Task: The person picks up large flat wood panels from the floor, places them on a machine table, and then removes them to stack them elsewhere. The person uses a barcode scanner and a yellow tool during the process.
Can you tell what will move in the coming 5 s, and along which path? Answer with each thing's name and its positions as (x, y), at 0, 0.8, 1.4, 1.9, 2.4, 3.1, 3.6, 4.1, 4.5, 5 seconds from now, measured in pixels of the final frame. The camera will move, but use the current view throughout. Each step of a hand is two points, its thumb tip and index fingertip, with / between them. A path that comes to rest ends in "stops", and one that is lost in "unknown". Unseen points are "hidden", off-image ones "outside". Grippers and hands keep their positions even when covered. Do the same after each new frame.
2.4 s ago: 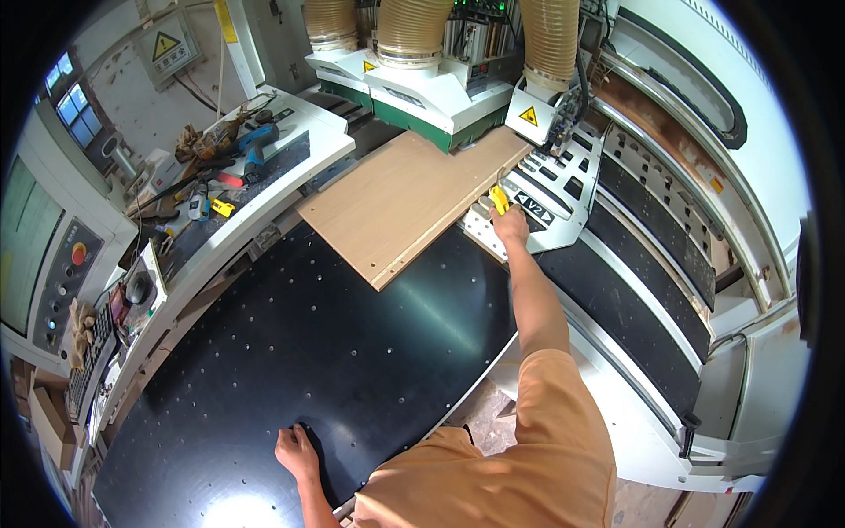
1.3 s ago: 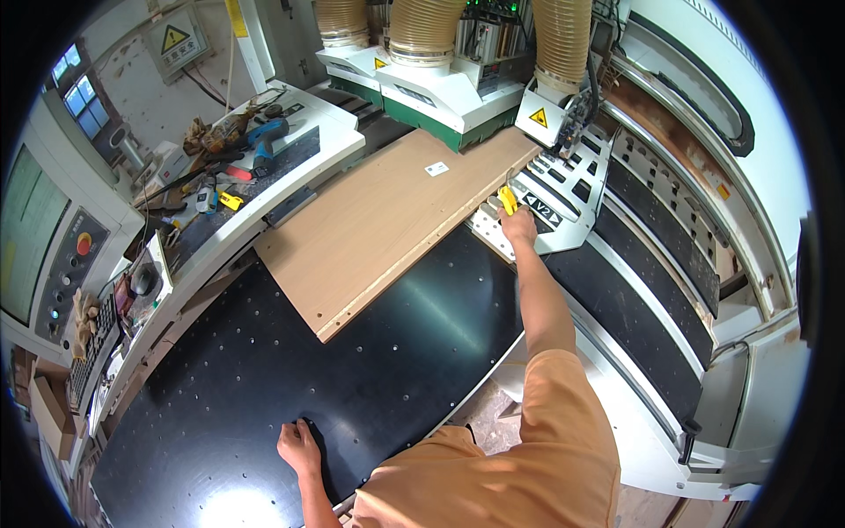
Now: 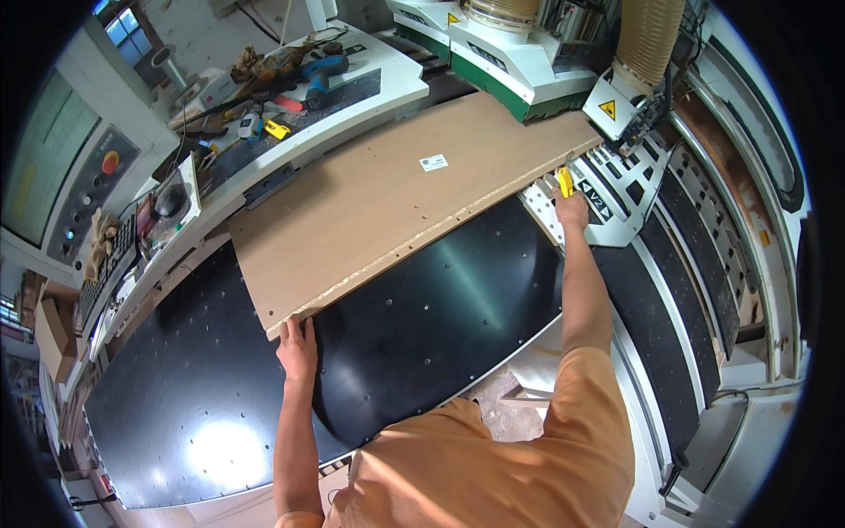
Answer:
yellow air blow gun: (565, 182) (563, 182) (568, 210) (408, 461) (537, 426) (531, 384) (444, 402) (444, 402) hidden hidden
long wood panel with groove and drilled holes: (407, 198) (380, 214) (338, 253) (320, 298) (325, 339) (220, 386) (197, 384) (266, 405) (302, 479) outside
left hand: (307, 320)/(297, 318) (305, 322)/(293, 316) (303, 321)/(290, 318) (293, 334)/(279, 329) (278, 346)/(266, 341) (265, 352)/(250, 345) (251, 353)/(233, 350) (277, 472)/(259, 472) (258, 517)/(271, 506) outside
right hand: (555, 190)/(574, 197) (555, 190)/(574, 198) (569, 204)/(559, 222) (424, 464)/(428, 461) (531, 408)/(524, 409) (530, 364)/(521, 357) (543, 330)/(550, 325) (501, 303)/(524, 282) (532, 380)/(552, 368) (494, 375)/(492, 369)

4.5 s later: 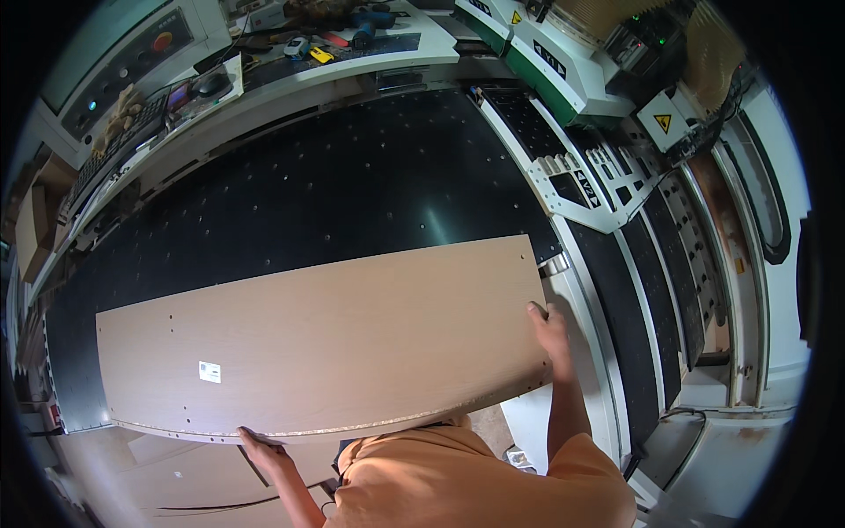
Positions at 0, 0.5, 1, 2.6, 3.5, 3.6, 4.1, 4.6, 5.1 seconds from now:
long wood panel with groove and drilled holes: (330, 343) (328, 447) outside (580, 480) (621, 433) (623, 432) (638, 438) (654, 432) (663, 439)
left hand: (234, 429)/(248, 420) (267, 519)/(270, 505) outside (593, 443)/(587, 445) (630, 405)/(627, 408) (633, 406)/(629, 408) (644, 415)/(641, 417) (650, 424)/(645, 423) (658, 420)/(655, 418)
right hand: (531, 307)/(545, 304) (508, 283)/(502, 285) (287, 329)/(297, 326) outside (619, 496)/(610, 501) (620, 495)/(611, 499) (623, 482)/(616, 485) (647, 443)/(640, 441) (649, 429)/(647, 426)

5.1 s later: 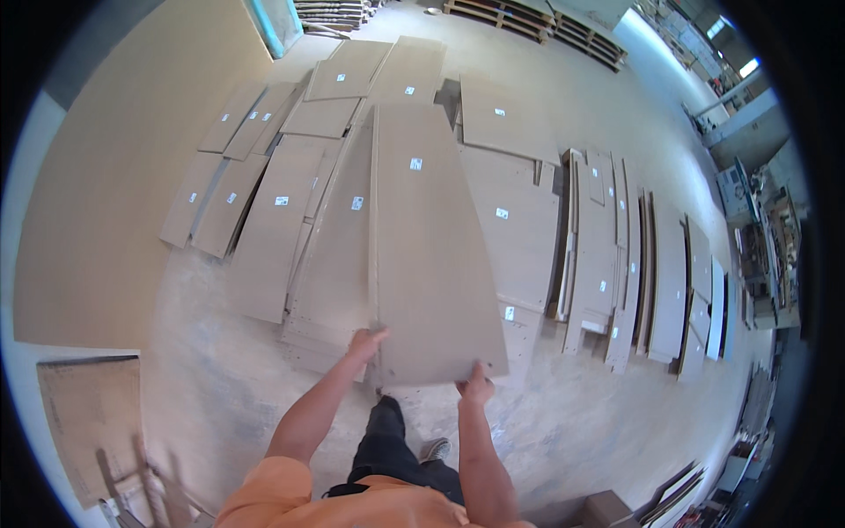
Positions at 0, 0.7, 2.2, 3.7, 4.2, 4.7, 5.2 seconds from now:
long wood panel with groove and drilled holes: (425, 238) (382, 189) hidden hidden hidden hidden hidden
long plain wood panel with white label: hidden hidden (671, 520) (671, 520) (663, 524) outside outside
left hand: (389, 329)/(382, 336) (396, 419)/(386, 425) (651, 487)/(650, 482) (671, 524)/(669, 522) (655, 525)/(653, 523) outside outside
right hand: (482, 361)/(474, 372) (403, 406)/(402, 410) (583, 527)/(582, 524) outside outside outside outside

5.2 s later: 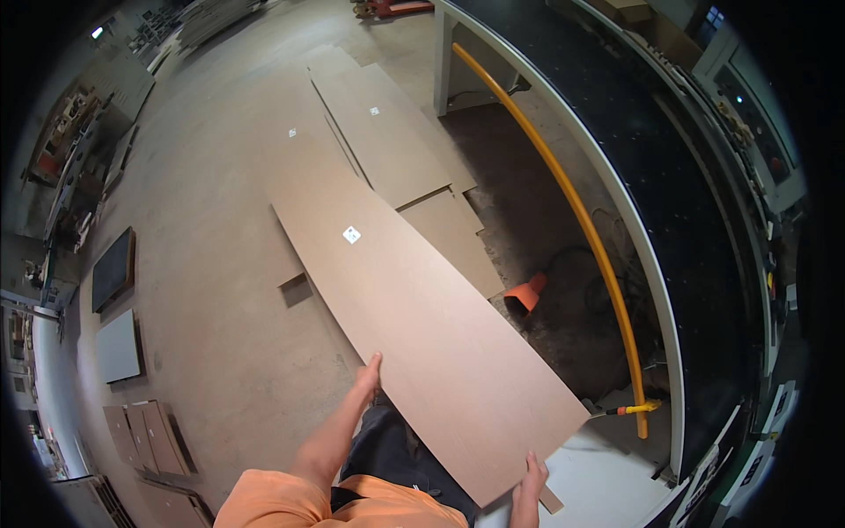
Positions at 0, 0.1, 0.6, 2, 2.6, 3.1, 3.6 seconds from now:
long plain wood panel with white label: (403, 304) (419, 326) (548, 356) (686, 251) (690, 284) (699, 244) (703, 221)
left hand: (379, 352)/(383, 373) (362, 335)/(369, 355) (370, 281)/(388, 291) (620, 137)/(613, 144) (646, 165)/(639, 174) (659, 183)/(652, 192) (669, 194)/(661, 199)
right hand: (532, 454)/(532, 449) (580, 485)/(573, 482) (696, 501)/(686, 494) (726, 339)/(734, 343) (730, 373)/(736, 374) (727, 380)/(732, 379) (729, 380)/(731, 383)

